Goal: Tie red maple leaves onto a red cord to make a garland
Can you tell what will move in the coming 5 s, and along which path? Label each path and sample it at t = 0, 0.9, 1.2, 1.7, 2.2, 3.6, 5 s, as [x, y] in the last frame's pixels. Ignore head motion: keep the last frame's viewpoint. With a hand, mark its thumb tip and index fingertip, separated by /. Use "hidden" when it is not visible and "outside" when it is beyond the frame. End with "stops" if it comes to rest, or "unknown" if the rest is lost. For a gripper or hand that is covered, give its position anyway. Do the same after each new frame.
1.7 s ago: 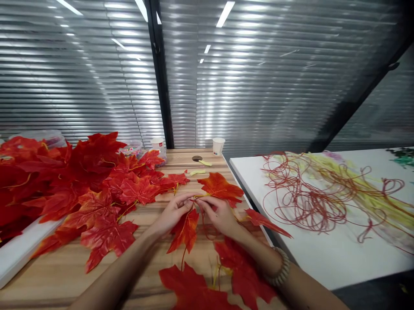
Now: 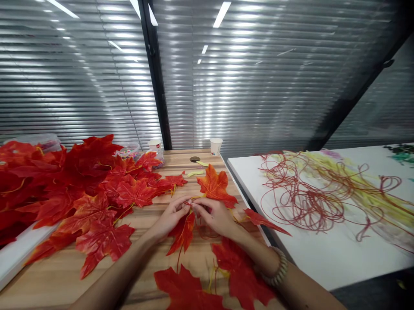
left hand: [192, 206]/[195, 197] [193, 206]/[195, 197] [193, 206]/[197, 197] [193, 206]/[197, 198] [193, 207]/[196, 198] [196, 207]/[198, 201] [197, 207]/[201, 205]
right hand: [194, 206]/[187, 206] [194, 206]/[187, 207] [194, 207]/[188, 206] [194, 206]/[188, 207] [194, 206]/[189, 210] [194, 207]/[190, 212] [194, 206]/[193, 214]

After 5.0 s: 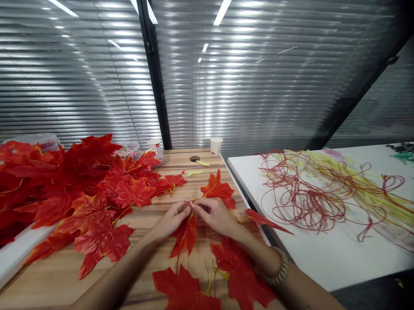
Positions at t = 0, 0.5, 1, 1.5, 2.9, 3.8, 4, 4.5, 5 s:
left hand: [196, 207]/[200, 205] [195, 207]/[200, 209] [195, 206]/[199, 211] [194, 204]/[198, 206] [196, 207]/[199, 210] [196, 207]/[198, 213] [196, 208]/[199, 215] [196, 209]/[197, 217] [195, 208]/[197, 218]

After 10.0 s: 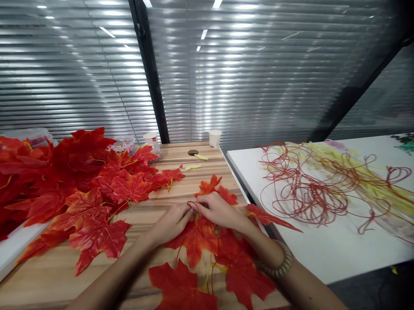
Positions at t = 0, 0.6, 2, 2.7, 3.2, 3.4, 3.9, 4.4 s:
red-orange maple leaf sprig: [196, 236] [196, 232] [181, 202] [190, 222] [192, 222] [193, 226] [188, 235] [198, 210]
red cord garland with maple leaves: [214, 236] [214, 233] [204, 225] [205, 227] [209, 228] [210, 228] [208, 230] [212, 226]
left hand: [193, 210]/[193, 220] [192, 205]/[191, 215] [172, 187]/[173, 185] [194, 200]/[196, 199] [191, 205]/[197, 206] [194, 207]/[199, 211] [197, 209]/[205, 215] [189, 211]/[191, 213]
right hand: [193, 204]/[200, 215] [193, 200]/[194, 210] [199, 193]/[195, 196] [195, 196]/[192, 200] [196, 194]/[188, 190] [195, 192]/[191, 199] [196, 194]/[193, 196] [212, 178]/[213, 187]

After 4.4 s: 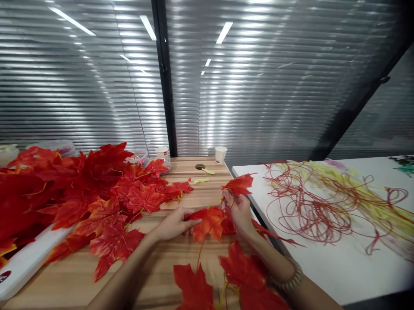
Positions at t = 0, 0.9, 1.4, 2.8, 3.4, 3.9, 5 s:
red-orange maple leaf sprig: [210, 221] [207, 240] [207, 241] [206, 245] [207, 243] [205, 245] [203, 236]
red cord garland with maple leaves: [224, 238] [223, 241] [221, 238] [223, 248] [224, 244] [223, 247] [220, 235]
left hand: [203, 222]/[203, 224] [212, 219]/[217, 225] [213, 225]/[215, 227] [214, 226]/[215, 226] [215, 227]/[210, 227] [213, 225]/[211, 229] [211, 221]/[209, 224]
right hand: [224, 191]/[224, 200] [211, 201]/[213, 216] [210, 204]/[213, 218] [208, 208]/[213, 221] [213, 204]/[208, 211] [204, 211]/[206, 215] [209, 199]/[208, 210]

